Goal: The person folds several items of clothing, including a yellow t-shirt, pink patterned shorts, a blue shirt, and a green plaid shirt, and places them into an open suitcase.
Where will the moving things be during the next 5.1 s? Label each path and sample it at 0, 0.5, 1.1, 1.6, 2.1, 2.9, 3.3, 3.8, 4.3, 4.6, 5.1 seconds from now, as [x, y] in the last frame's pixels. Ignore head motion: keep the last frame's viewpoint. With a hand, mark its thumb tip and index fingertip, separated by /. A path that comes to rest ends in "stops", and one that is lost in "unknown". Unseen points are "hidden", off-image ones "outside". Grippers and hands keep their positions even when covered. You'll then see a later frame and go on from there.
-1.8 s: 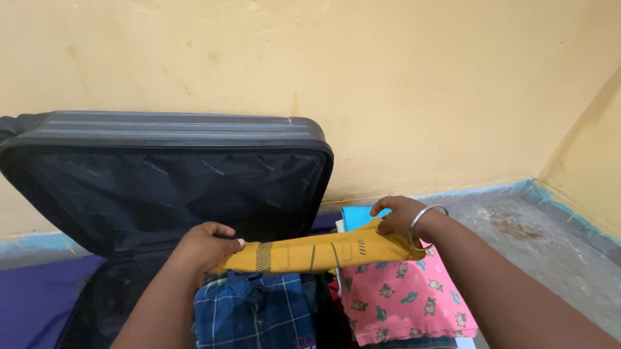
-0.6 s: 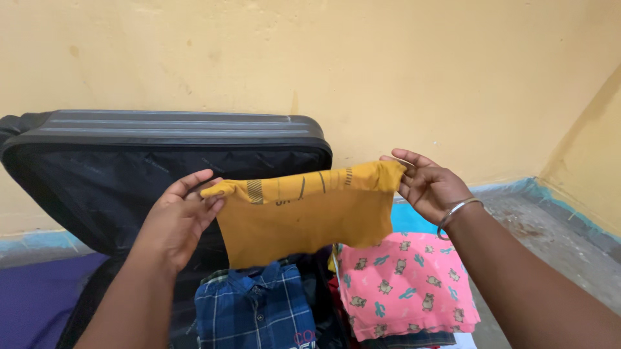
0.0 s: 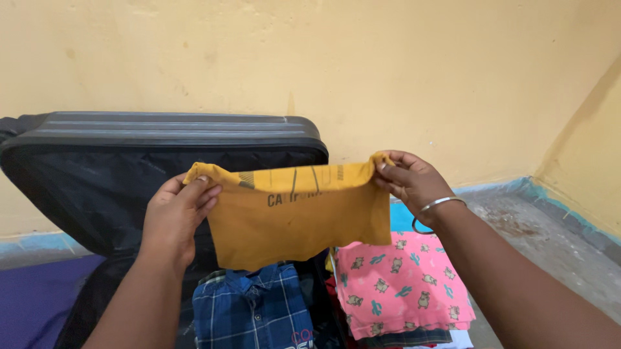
yellow printed t-shirt: [296, 211] [287, 223] [289, 218] [279, 256] [286, 254] [301, 238] [293, 242] [301, 239] [309, 238] [298, 245] [274, 259]
left hand: [203, 178]/[207, 175] [188, 186]/[194, 185] [167, 194]/[180, 184] [265, 210]/[281, 203] [278, 206]/[273, 173] [273, 241]/[260, 239] [255, 222]/[252, 230] [249, 247]/[246, 234] [261, 250]/[270, 247] [268, 240]/[249, 235] [242, 238]/[235, 233]
right hand: [385, 165]/[380, 158] [389, 169]/[381, 173] [399, 166]/[391, 169] [304, 200]/[296, 202] [302, 209]/[284, 192] [318, 193]/[315, 186] [326, 199]/[325, 193] [321, 192]/[324, 188] [329, 188]/[331, 185] [330, 188]/[334, 187] [319, 218]/[312, 214]

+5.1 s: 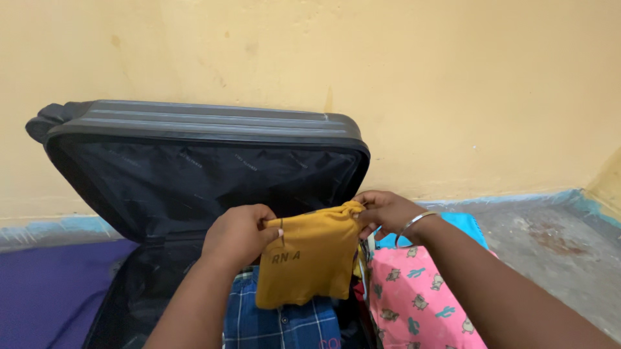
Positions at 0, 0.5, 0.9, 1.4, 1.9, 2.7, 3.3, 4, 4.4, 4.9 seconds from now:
yellow printed t-shirt: [309, 257] [298, 235] [286, 299] stops
pink patterned shorts: [419, 299] [419, 299] [419, 299] [419, 299] [419, 299] [419, 299] [491, 279] [501, 311] [450, 295] [309, 282]
left hand: [279, 234]/[270, 228] [263, 246]/[256, 235] [254, 306]/[250, 287] [313, 238]/[303, 211] [376, 257]/[363, 219] [431, 294]/[416, 255] [425, 305]/[417, 259] [421, 291]/[397, 288] [382, 267]/[378, 262] [302, 197]/[309, 200]
right hand: [356, 219]/[349, 214] [333, 230]/[332, 225] [339, 269]/[327, 266] [350, 262]/[340, 229] [432, 268]/[423, 227] [449, 293]/[444, 248] [453, 278]/[457, 257] [410, 251]/[407, 227] [395, 190]/[391, 181] [323, 268]/[315, 218]

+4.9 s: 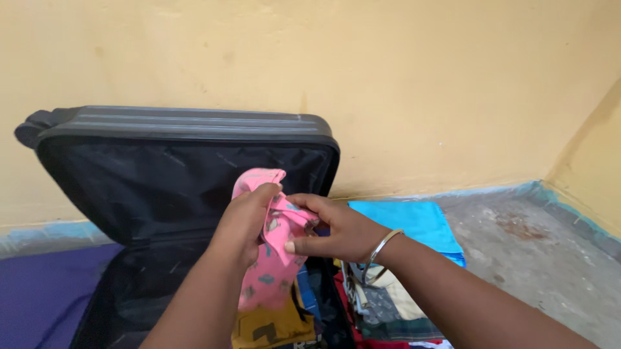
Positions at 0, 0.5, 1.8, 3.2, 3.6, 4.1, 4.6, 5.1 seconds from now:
pink patterned shorts: [272, 240] [281, 261] [275, 265] [278, 268] [279, 231] [275, 219] [272, 230] [289, 265]
left hand: [276, 187]/[284, 191] [276, 193]/[286, 198] [287, 209]/[289, 202] [288, 204]/[290, 213] [231, 171]/[238, 171] [132, 170]/[137, 168] [122, 190]/[128, 184] [241, 171]/[249, 170]
right hand: [295, 248]/[289, 206] [287, 200]/[282, 194] [291, 196]/[285, 191] [299, 214]/[297, 204] [347, 155]/[352, 154] [412, 153]/[414, 152] [423, 158]/[423, 157] [346, 172]/[342, 170]

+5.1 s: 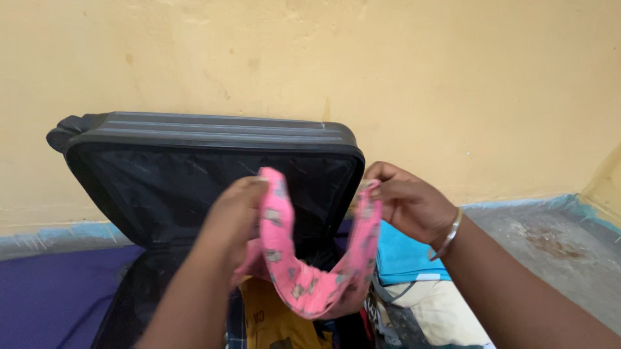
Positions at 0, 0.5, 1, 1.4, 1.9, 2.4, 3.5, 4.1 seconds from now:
pink patterned shorts: [312, 281] [313, 271] [336, 242] [349, 251] [359, 247] [347, 237] [301, 239] [310, 234]
left hand: [266, 184]/[273, 182] [322, 196]/[329, 201] [321, 250]/[300, 208] [315, 281]/[311, 241] [330, 280]/[332, 250] [293, 215]/[287, 211] [278, 169]/[268, 165] [264, 162]/[258, 161]
right hand: [376, 188]/[371, 185] [336, 207]/[334, 201] [368, 161]/[369, 155] [380, 156]/[380, 152] [395, 149]/[396, 146] [417, 144]/[420, 142] [381, 182]/[380, 178] [394, 165]/[393, 162]

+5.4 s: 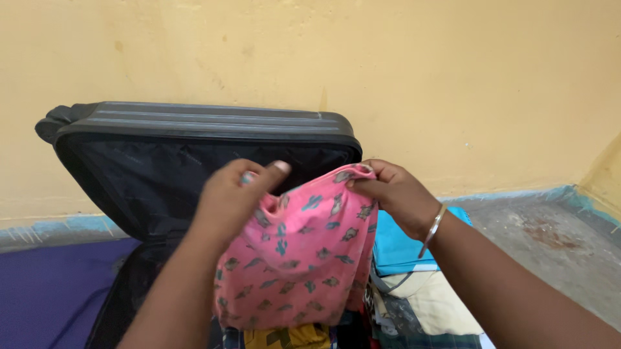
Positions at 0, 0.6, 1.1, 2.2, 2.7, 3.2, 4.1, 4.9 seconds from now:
pink patterned shorts: [296, 252] [300, 263] [276, 266] [290, 264] [287, 259] [312, 263] [329, 225] [310, 240]
left hand: [280, 171]/[269, 184] [309, 200]/[303, 188] [301, 200]/[296, 188] [309, 212]/[316, 206] [280, 184]/[283, 188] [242, 171]/[239, 183] [278, 222]/[280, 235] [238, 206]/[241, 197]
right hand: [352, 183]/[346, 180] [325, 212]/[323, 184] [323, 254]/[312, 238] [320, 252]/[312, 223] [324, 256]/[311, 254] [343, 197]/[331, 196] [378, 154]/[380, 160] [372, 195]/[373, 198]

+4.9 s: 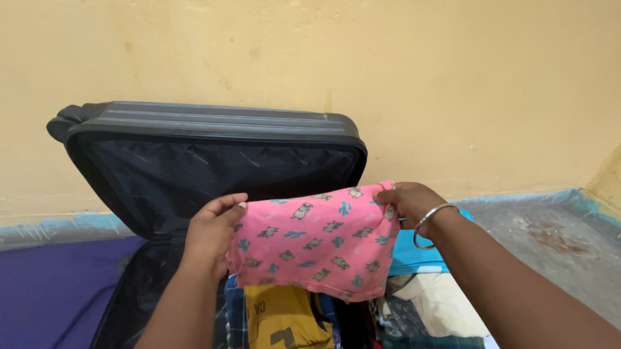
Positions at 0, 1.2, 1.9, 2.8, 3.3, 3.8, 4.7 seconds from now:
pink patterned shorts: [315, 240] [301, 235] [296, 232] [308, 221] [313, 228] [312, 232] [311, 283]
left hand: [245, 206]/[248, 197] [236, 210]/[230, 201] [224, 194]/[220, 193] [246, 206]/[237, 199] [247, 196]/[242, 200] [251, 195]/[252, 196] [317, 238]/[309, 222]
right hand: [377, 196]/[377, 199] [370, 208]/[367, 189] [370, 194]/[369, 194] [383, 183]/[378, 177] [383, 179]/[380, 175] [386, 180]/[383, 178] [317, 238]/[313, 229]

